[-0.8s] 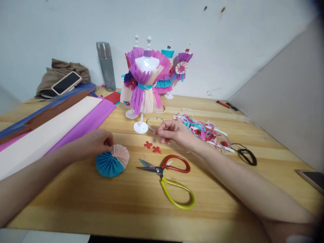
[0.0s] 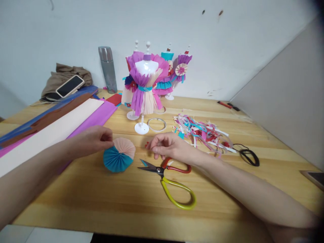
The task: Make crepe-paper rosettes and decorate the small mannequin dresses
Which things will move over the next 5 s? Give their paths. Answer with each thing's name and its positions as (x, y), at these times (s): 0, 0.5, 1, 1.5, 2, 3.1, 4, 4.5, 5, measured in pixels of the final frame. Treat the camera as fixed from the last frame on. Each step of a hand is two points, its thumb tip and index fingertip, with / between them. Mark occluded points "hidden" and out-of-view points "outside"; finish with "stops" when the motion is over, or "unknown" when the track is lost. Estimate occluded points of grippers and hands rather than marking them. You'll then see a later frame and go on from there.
teal and peach paper rosette: (119, 155) (124, 146) (130, 141) stops
thin white tape roll: (157, 124) (157, 124) (157, 124) (157, 124) (157, 124) (157, 123) (182, 108) (182, 105) (182, 111)
left hand: (114, 144)/(107, 147) (116, 137)/(110, 141) (114, 134)/(112, 136) (122, 128)/(118, 132) (129, 129)/(125, 135) (137, 130)/(133, 144) (174, 114)/(177, 111) (175, 116)/(180, 104) (179, 119)/(181, 119)
right hand: (149, 152)/(153, 151) (158, 150)/(159, 152) (163, 130)/(159, 132) (163, 125)/(159, 126) (163, 107)/(162, 108) (167, 127)/(163, 128) (181, 114)/(175, 114) (182, 111)/(176, 113) (179, 115)/(174, 118)

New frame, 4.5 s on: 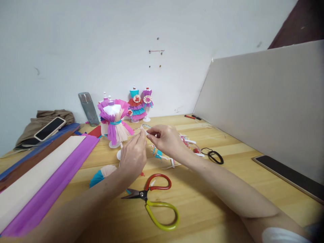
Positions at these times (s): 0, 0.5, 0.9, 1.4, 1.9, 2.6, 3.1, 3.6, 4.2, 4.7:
red and yellow handled scissors: (149, 198) (149, 198) (149, 198) (149, 198) (149, 199) (173, 157) (169, 159) (167, 157) (171, 158) (160, 196)
thin white tape roll: (144, 132) (145, 136) (144, 139) (147, 141) (149, 141) (149, 141) (150, 145) (153, 148) (148, 140) (150, 141)
left hand: (143, 140)/(146, 130) (147, 143)/(149, 142) (148, 141)/(147, 143) (148, 141)/(146, 142) (145, 142)/(145, 143) (145, 141)/(144, 142) (150, 143)/(149, 145) (155, 147)/(152, 149) (147, 140)/(145, 142) (150, 142)/(148, 144)
right hand: (148, 135)/(145, 138) (148, 138)/(145, 141) (149, 142)/(147, 143) (155, 130)/(150, 128) (165, 207)/(142, 189) (176, 150)/(164, 163) (170, 150)/(161, 163) (169, 151)/(161, 161) (169, 157)/(170, 162) (167, 188)/(159, 178)

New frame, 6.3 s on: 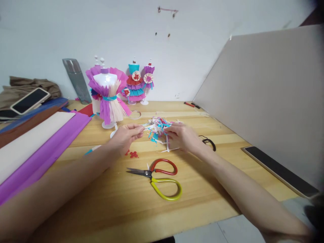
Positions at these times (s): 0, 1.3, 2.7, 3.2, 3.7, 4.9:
red and yellow handled scissors: (153, 177) (166, 145) (165, 140) (154, 167) (153, 173) (153, 173)
thin white tape roll: (149, 127) (145, 122) (147, 129) (149, 126) (152, 134) (139, 138)
left hand: (148, 128)/(144, 128) (143, 122)/(141, 123) (148, 128)/(145, 128) (147, 124)/(144, 125) (153, 133)/(150, 133) (149, 131)/(145, 134)
right hand: (167, 133)/(166, 136) (171, 149)/(162, 146) (162, 143)/(156, 143) (156, 172)/(143, 159) (160, 148)/(155, 145) (148, 127)/(149, 130)

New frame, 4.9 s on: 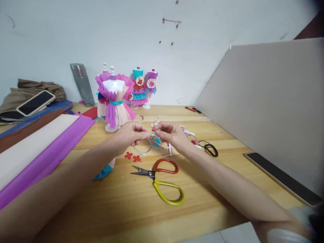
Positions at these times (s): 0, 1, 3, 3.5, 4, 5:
teal and peach paper rosette: (105, 169) (105, 169) (105, 169) (98, 165) (107, 162) (122, 156)
thin white tape roll: (143, 142) (142, 146) (140, 145) (139, 146) (139, 147) hidden
left hand: (154, 135)/(149, 138) (149, 136)/(143, 145) unknown
right hand: (153, 132)/(153, 134) (150, 136)/(154, 139) (149, 140)/(153, 139) (148, 145)/(152, 144) (140, 151)/(145, 151) (132, 143)/(137, 132)

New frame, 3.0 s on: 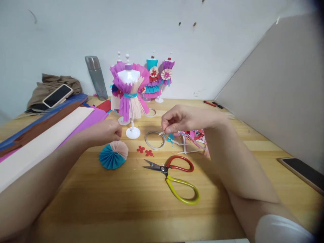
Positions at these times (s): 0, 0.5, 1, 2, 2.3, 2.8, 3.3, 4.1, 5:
teal and peach paper rosette: (113, 154) (113, 157) (121, 155) (138, 152) (143, 131) (130, 126) (131, 140) stops
right hand: (164, 136)/(169, 135) (162, 140)/(167, 139) (154, 146)/(159, 146) (147, 137)/(152, 126) (155, 121)/(160, 113) (148, 133)/(155, 135) (148, 135)/(142, 133) (146, 141)/(142, 140) (141, 137)/(138, 129)

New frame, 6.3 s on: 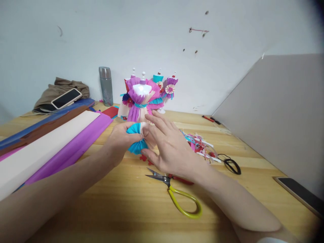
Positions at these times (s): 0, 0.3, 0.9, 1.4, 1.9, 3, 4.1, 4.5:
teal and peach paper rosette: (141, 138) (144, 139) (147, 140) (147, 140) (150, 144) (134, 142) (135, 143) (129, 169)
left hand: (147, 138)/(146, 135) (151, 139)/(150, 130) (148, 138)/(145, 120) (149, 137)/(144, 118) (155, 139)/(155, 121) (140, 145)/(140, 145) (132, 146)/(136, 149) (131, 155)/(130, 157)
right hand: (143, 149)/(142, 128) (152, 136)/(147, 115) (150, 139)/(142, 123) (151, 141)/(144, 126) (155, 145)/(144, 131) (136, 143)/(136, 139) (139, 138)/(144, 138) (135, 152)/(140, 161)

